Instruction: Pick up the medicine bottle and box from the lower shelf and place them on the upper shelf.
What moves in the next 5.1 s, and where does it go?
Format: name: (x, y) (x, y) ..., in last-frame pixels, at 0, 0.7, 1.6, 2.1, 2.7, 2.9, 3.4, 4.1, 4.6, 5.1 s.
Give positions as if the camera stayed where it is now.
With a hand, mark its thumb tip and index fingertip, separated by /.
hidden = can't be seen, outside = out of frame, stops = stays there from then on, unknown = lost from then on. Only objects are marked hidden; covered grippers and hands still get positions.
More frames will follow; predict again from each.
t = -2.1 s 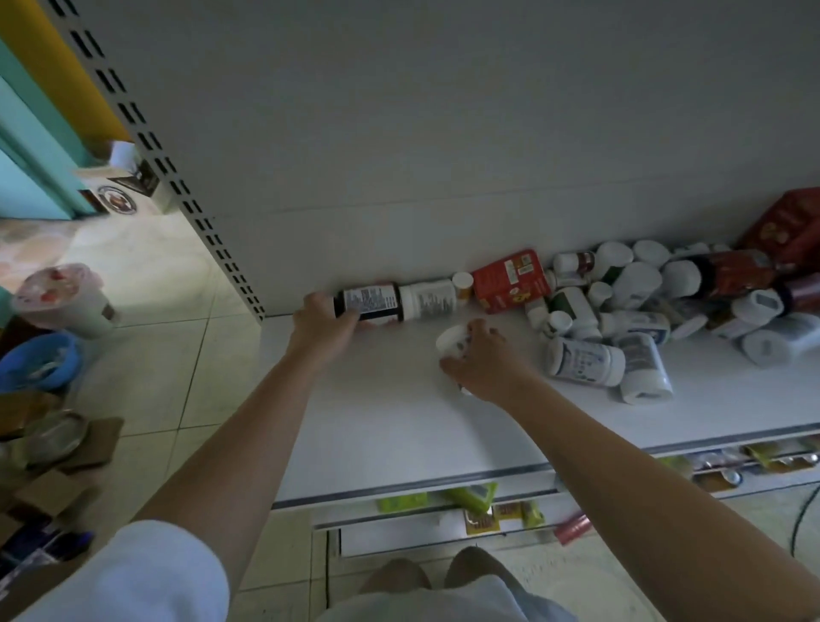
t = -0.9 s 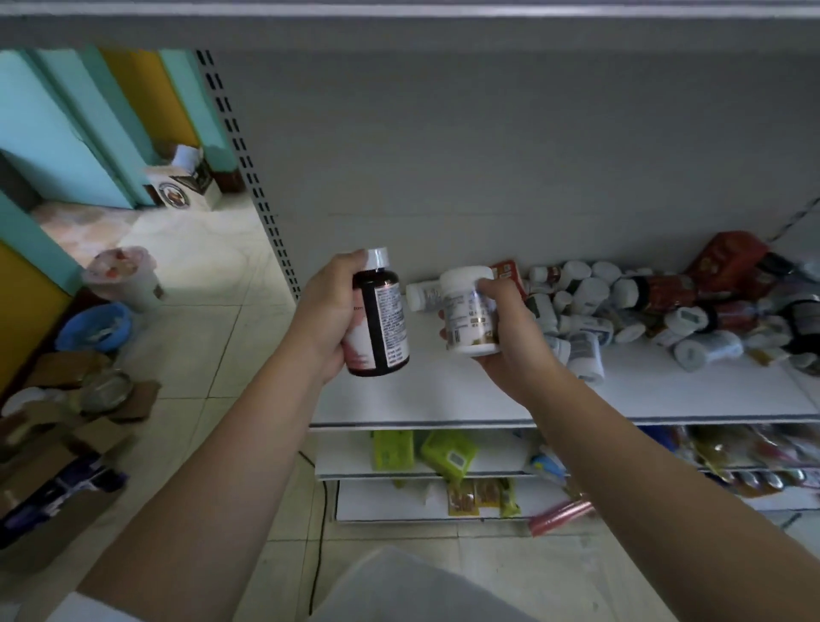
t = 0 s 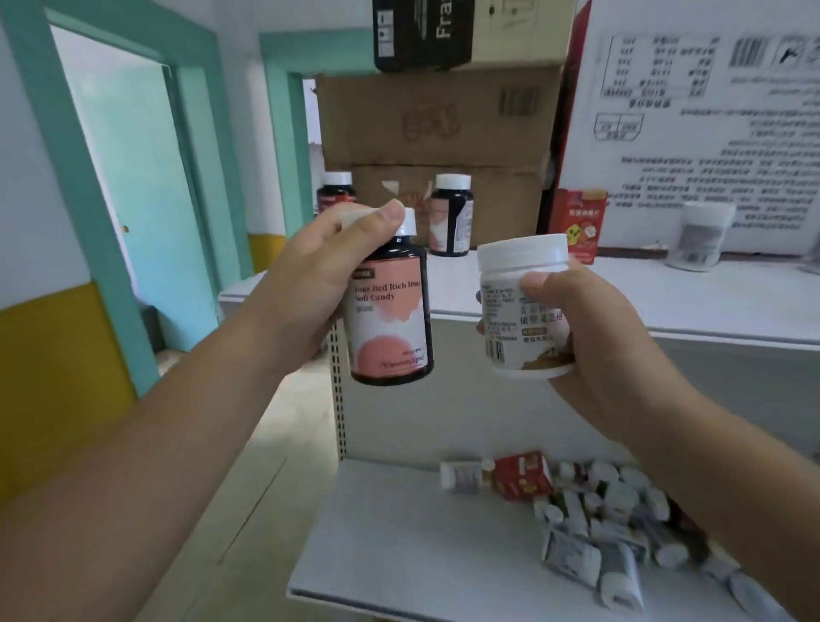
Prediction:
dark bottle with pink label and white cap: (386, 301) (483, 218) stops
white bottle with gold-marked label: (527, 307) (544, 239) (548, 243) (593, 229) (814, 232) (797, 232) (755, 240) (743, 239) stops
left hand: (416, 210)/(394, 238) (510, 169)/(494, 181) (510, 188)/(495, 195) (527, 200)/(525, 201) (752, 278)/(730, 278) (754, 280)/(731, 278) (742, 295)/(724, 284) (743, 293)/(723, 282) (635, 261)/(628, 257) (398, 380)/(401, 371)
right hand: (524, 290)/(497, 268) (536, 231)/(532, 217) (545, 231)/(530, 223) (591, 218)/(572, 212) (804, 219)/(795, 208) (783, 224)/(775, 210) (747, 241)/(755, 223) (736, 248)/(733, 228) (753, 268)/(733, 256) (699, 419)/(671, 388)

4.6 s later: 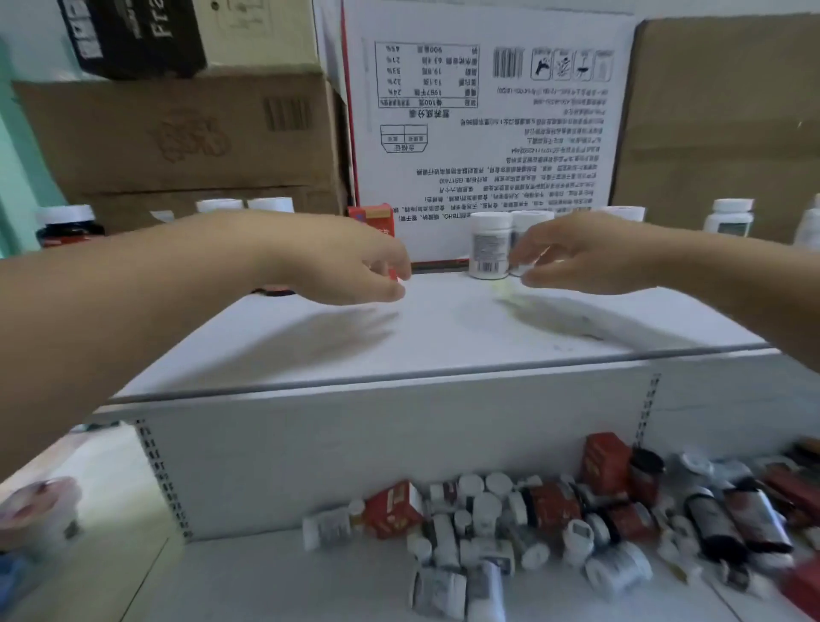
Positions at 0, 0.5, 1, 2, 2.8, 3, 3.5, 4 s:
white bottle with gray printed label: (328, 527) (328, 527) (328, 527) (346, 523) (127, 583) outside (70, 312) (311, 245)
red medicine box with yellow chick: (393, 509) (393, 509) (393, 509) (393, 511) (281, 556) (205, 535) (300, 259) (444, 246)
left hand: (407, 286)/(411, 279) outside/(57, 501) outside/(180, 589) (337, 546)/(324, 514) (119, 559)/(152, 514) outside/(20, 513) (58, 254)/(105, 234) (337, 226)/(335, 218)
right hand: (523, 277)/(510, 265) (401, 501)/(399, 451) outside (400, 516)/(410, 489) (257, 556)/(269, 537) (151, 552)/(176, 507) (246, 236)/(256, 238) (428, 229)/(429, 230)

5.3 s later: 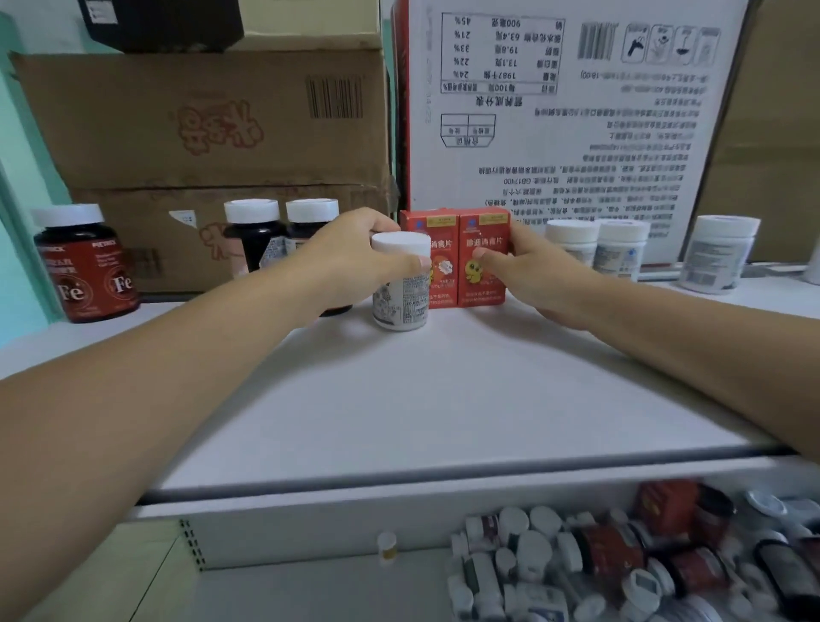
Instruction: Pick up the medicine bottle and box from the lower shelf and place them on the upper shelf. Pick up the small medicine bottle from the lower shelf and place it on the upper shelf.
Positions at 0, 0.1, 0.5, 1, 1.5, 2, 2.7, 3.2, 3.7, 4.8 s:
white bottle with gray printed label: (401, 281) (399, 283) (489, 293) (817, 275) outside (772, 254) (773, 240) stops
red medicine box with yellow chick: (483, 258) (483, 256) (477, 251) (470, 246) stops
left hand: (435, 255)/(408, 238) (435, 254)/(405, 252) (558, 259)/(472, 275) outside/(772, 240) outside/(790, 207) (812, 238)/(744, 226) (796, 228)/(747, 185) (806, 392)/(720, 364) outside outside
right hand: (473, 253)/(463, 239) (474, 267)/(470, 263) (555, 349)/(533, 301) outside/(786, 295) outside outside outside outside outside outside

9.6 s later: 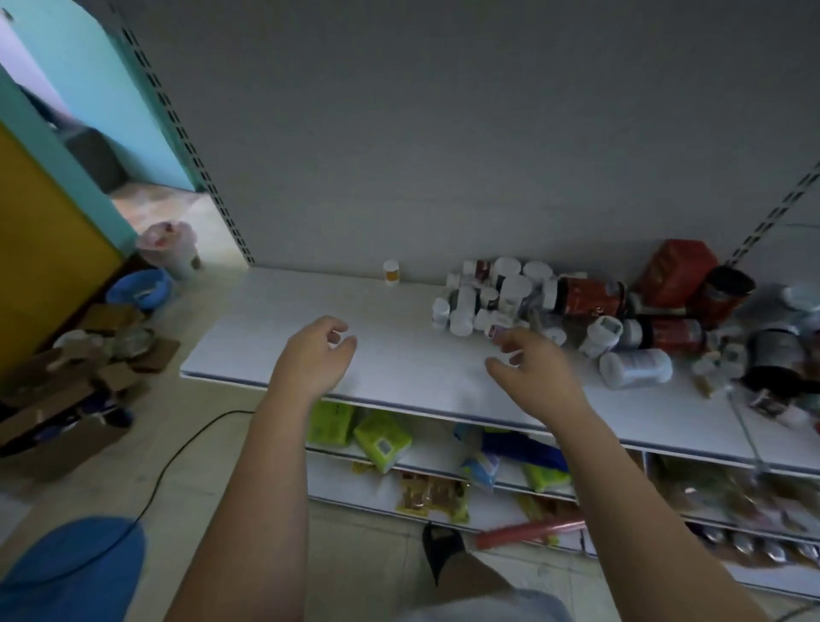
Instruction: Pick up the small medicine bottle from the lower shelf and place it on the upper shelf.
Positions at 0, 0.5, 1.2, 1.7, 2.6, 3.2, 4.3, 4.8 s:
small white bottle with yellow label: (391, 272) (393, 271) (420, 286) (403, 349) hidden hidden hidden outside
small white bottle with green label: hidden hidden (478, 314) (517, 361) hidden hidden hidden outside
left hand: (352, 337)/(347, 329) (403, 274)/(391, 259) (427, 284)/(424, 292) (396, 326)/(428, 323) unknown
right hand: (488, 358)/(491, 337) (434, 314)/(429, 301) (471, 309)/(466, 304) (516, 340)/(489, 331) unknown

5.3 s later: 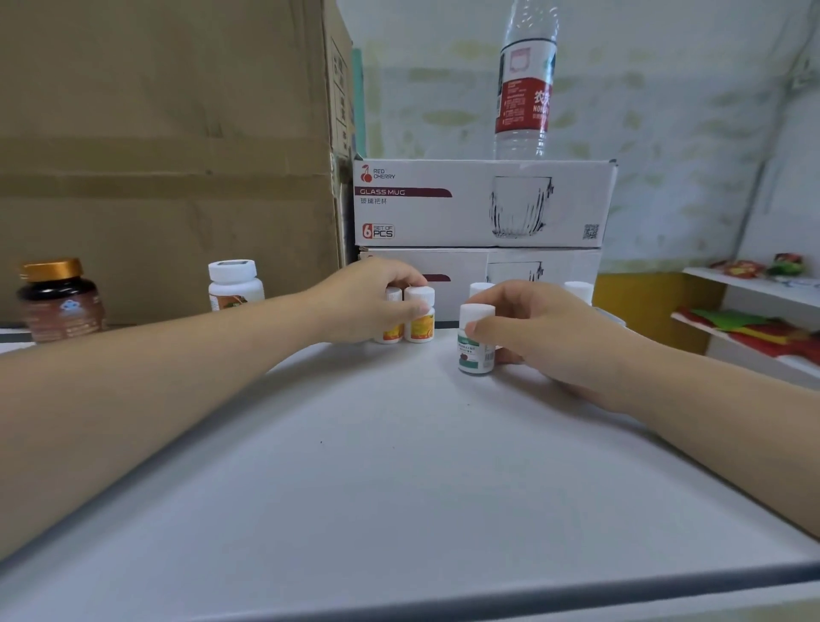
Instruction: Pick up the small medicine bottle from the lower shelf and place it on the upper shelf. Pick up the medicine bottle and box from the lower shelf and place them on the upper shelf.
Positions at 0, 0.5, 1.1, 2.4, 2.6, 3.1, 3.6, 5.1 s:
small white bottle with green label: (477, 339) (551, 266) (608, 307) hidden hidden hidden hidden hidden
left hand: (426, 303)/(431, 292) (482, 333)/(478, 308) (561, 378)/(547, 363) unknown
right hand: (462, 327)/(460, 319) (539, 259)/(531, 259) (611, 300)/(589, 293) outside unknown

